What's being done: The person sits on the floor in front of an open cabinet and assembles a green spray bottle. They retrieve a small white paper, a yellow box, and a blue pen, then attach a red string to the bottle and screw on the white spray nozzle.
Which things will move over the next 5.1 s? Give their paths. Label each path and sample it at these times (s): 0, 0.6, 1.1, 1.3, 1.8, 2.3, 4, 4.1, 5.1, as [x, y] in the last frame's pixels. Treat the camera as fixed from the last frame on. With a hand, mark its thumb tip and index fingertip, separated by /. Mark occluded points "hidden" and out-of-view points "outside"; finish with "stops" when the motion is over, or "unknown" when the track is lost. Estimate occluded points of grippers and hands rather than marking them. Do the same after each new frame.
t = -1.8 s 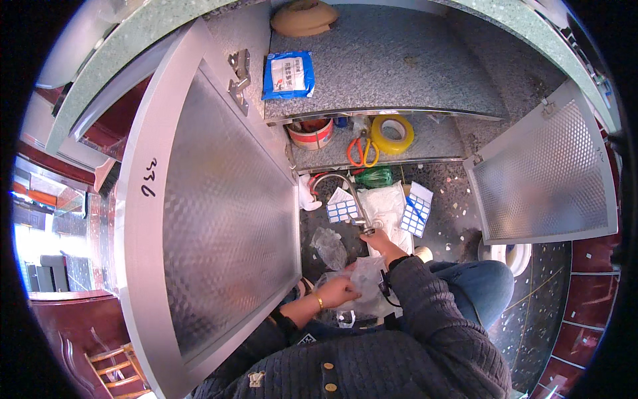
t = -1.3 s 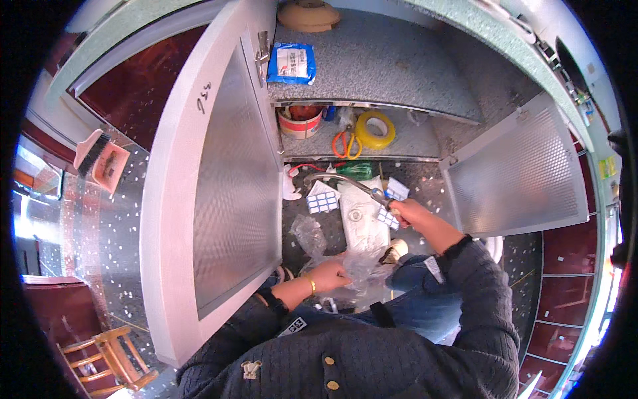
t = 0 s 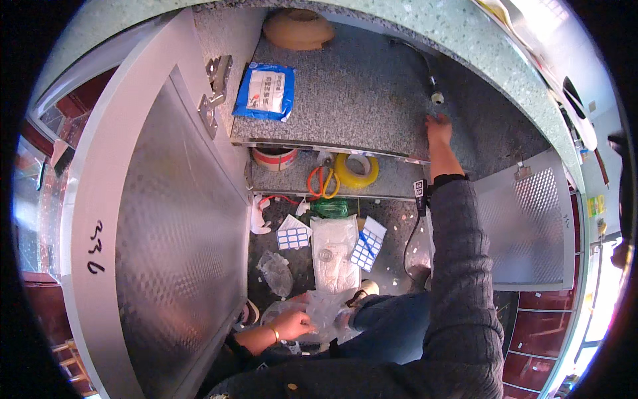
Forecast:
white foam packaging sleeve: [335, 251] [335, 251] [335, 251] [335, 253] [327, 252] [379, 267] [465, 146] [464, 143] [474, 112]
clear plastic bag with red print: [319, 314] [317, 319] [318, 317] [318, 318] [308, 307] [318, 309] [306, 313] [306, 313] [299, 314]
left hand: [316, 330]/[306, 328] [314, 331]/[304, 329] [312, 335]/[300, 333] [313, 336]/[303, 334] [314, 336]/[305, 333] [295, 350]/[293, 345] [305, 342]/[299, 338] [305, 341]/[300, 338] [302, 343]/[294, 341]
right hand: [427, 117]/[435, 114] [370, 190]/[372, 185] [356, 273]/[360, 272] [348, 271]/[350, 271] [339, 270]/[342, 267] [408, 241]/[405, 242] [481, 167]/[482, 161] [480, 166]/[481, 159] [493, 119]/[500, 110]

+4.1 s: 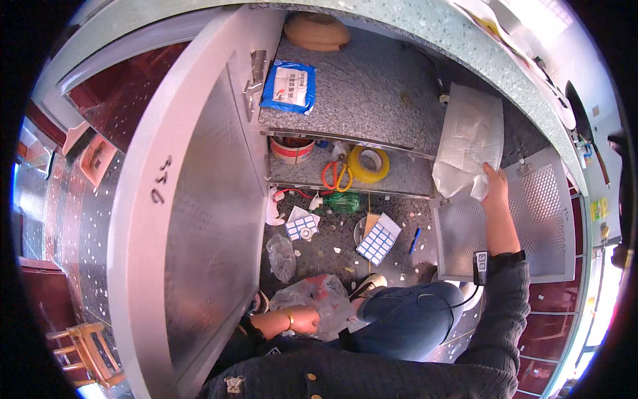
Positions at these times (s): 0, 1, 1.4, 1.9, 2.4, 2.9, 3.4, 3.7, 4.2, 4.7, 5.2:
white foam packaging sleeve: [470, 140] [479, 113] [480, 114] [480, 112] [481, 118] stops
clear plastic bag with red print: [317, 302] [310, 302] [312, 299] [316, 299] [314, 299] [315, 302] [317, 307] [315, 308] [312, 310] [306, 310] [317, 307]
large blue-bordered label sheet: [379, 239] [379, 239] [379, 239] [379, 239] [379, 239] [379, 239] [379, 239] [380, 235] [298, 247] [287, 238] [318, 248]
small blue-bordered label sheet: [301, 226] [301, 226] [301, 226] [301, 226] [301, 226] [301, 226] [301, 226] [301, 226] [301, 226] [311, 227] [321, 227]
right hand: [484, 162]/[485, 157] [497, 120]/[504, 112] [497, 126]/[504, 115] [482, 138]/[489, 119] [476, 158]/[482, 138] [416, 200]/[416, 194] [378, 253]/[377, 257] [378, 254]/[382, 253] [322, 246]/[321, 241] [306, 231]/[308, 227] [333, 229]/[334, 224]

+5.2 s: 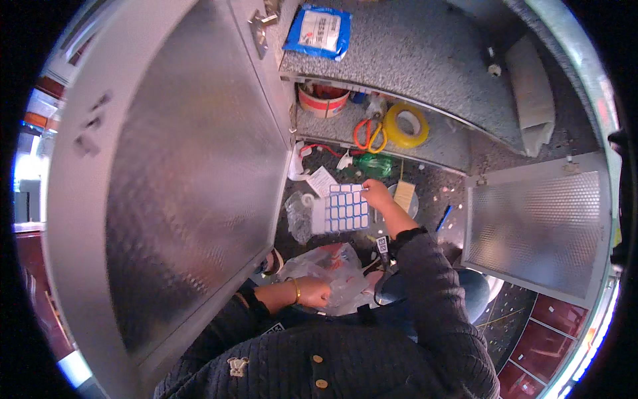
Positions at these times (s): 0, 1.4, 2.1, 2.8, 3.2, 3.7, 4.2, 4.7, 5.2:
clear plastic bag with red print: [331, 275] [326, 272] [342, 234] [346, 299] [155, 327] [213, 359] hidden hidden hidden
large blue-bordered label sheet: [341, 211] [377, 57] stops
small blue-bordered label sheet: [347, 190] [374, 26] hidden hidden hidden hidden hidden hidden hidden
left hand: [325, 304]/[318, 300] [327, 298]/[324, 294] [321, 244]/[317, 239] [321, 301]/[323, 283] [162, 362]/[161, 360] [186, 349]/[183, 346] unknown
right hand: [361, 193]/[362, 188] [410, 127]/[414, 117] [381, 224]/[381, 215] [370, 205]/[366, 206] [341, 186]/[341, 184] [358, 193]/[359, 192] [377, 192]/[374, 193] [378, 206]/[376, 203] [377, 214]/[374, 208]

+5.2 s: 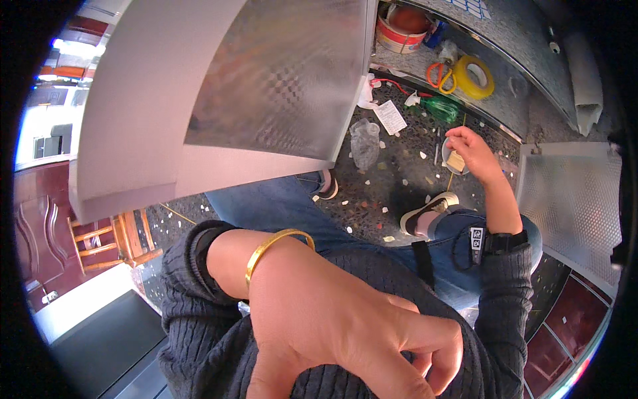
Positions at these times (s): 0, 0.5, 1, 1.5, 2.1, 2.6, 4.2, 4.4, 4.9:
small white paper slip: [390, 117] [390, 117] [390, 117] [391, 120] [444, 118] [451, 132] [441, 127] stops
left hand: outside [414, 209]/[417, 202] [391, 224]/[396, 210] [389, 227]/[394, 215] [427, 153]/[427, 150] [422, 128]/[422, 131] [416, 124]/[416, 129] stops
right hand: [451, 139]/[447, 136] [431, 137]/[432, 138] [403, 130]/[406, 131] [394, 134]/[398, 130] [456, 135]/[449, 129] [447, 169]/[443, 165] [443, 166]/[438, 157] stops

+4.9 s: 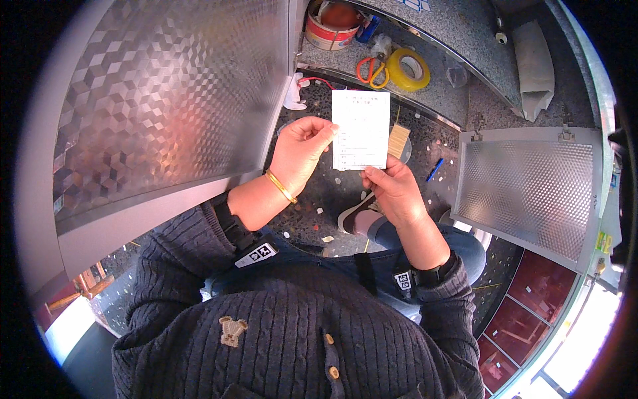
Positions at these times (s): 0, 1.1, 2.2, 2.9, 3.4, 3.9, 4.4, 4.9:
small white paper slip: [361, 130] [360, 130] [360, 131] [360, 131] [345, 136] [350, 139] [350, 140] [429, 33]
right hand: [368, 168]/[364, 159] [368, 168]/[364, 161] [368, 168]/[363, 159] [370, 165]/[367, 156] [364, 182]/[364, 174] [369, 164]/[368, 167] [369, 165]/[368, 168] [455, 55]/[455, 51]

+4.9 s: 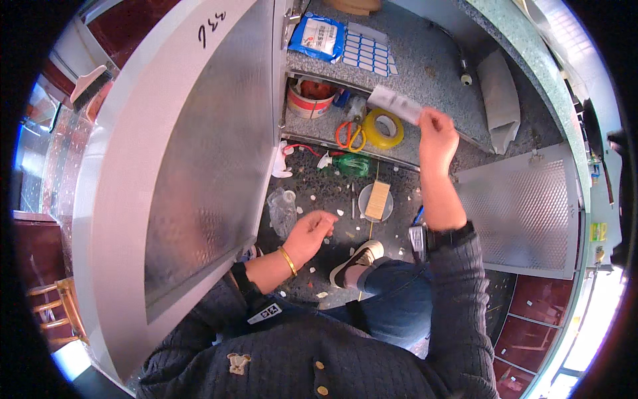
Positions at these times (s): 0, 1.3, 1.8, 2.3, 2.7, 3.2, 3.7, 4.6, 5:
small white paper slip: [396, 104] hidden hidden [366, 65] stops
yellow toothpick packs: [378, 199] [374, 202] [375, 200] [345, 201] [315, 209] [317, 209] [320, 209] [325, 206] [312, 216]
left hand: [330, 219]/[336, 223] [325, 249]/[321, 249] [331, 251]/[329, 250] [340, 223]/[334, 208] [325, 217]/[319, 193] [328, 222]/[316, 188] [329, 226]/[318, 188] [316, 217]/[325, 198] [317, 211]/[327, 198]
right hand: [421, 117]/[421, 113] [372, 211]/[381, 214] [375, 203]/[377, 207] [361, 221]/[363, 208] [340, 237]/[337, 221] [342, 238]/[339, 218] [341, 241]/[340, 220] [360, 220]/[359, 216] [339, 236]/[340, 230]

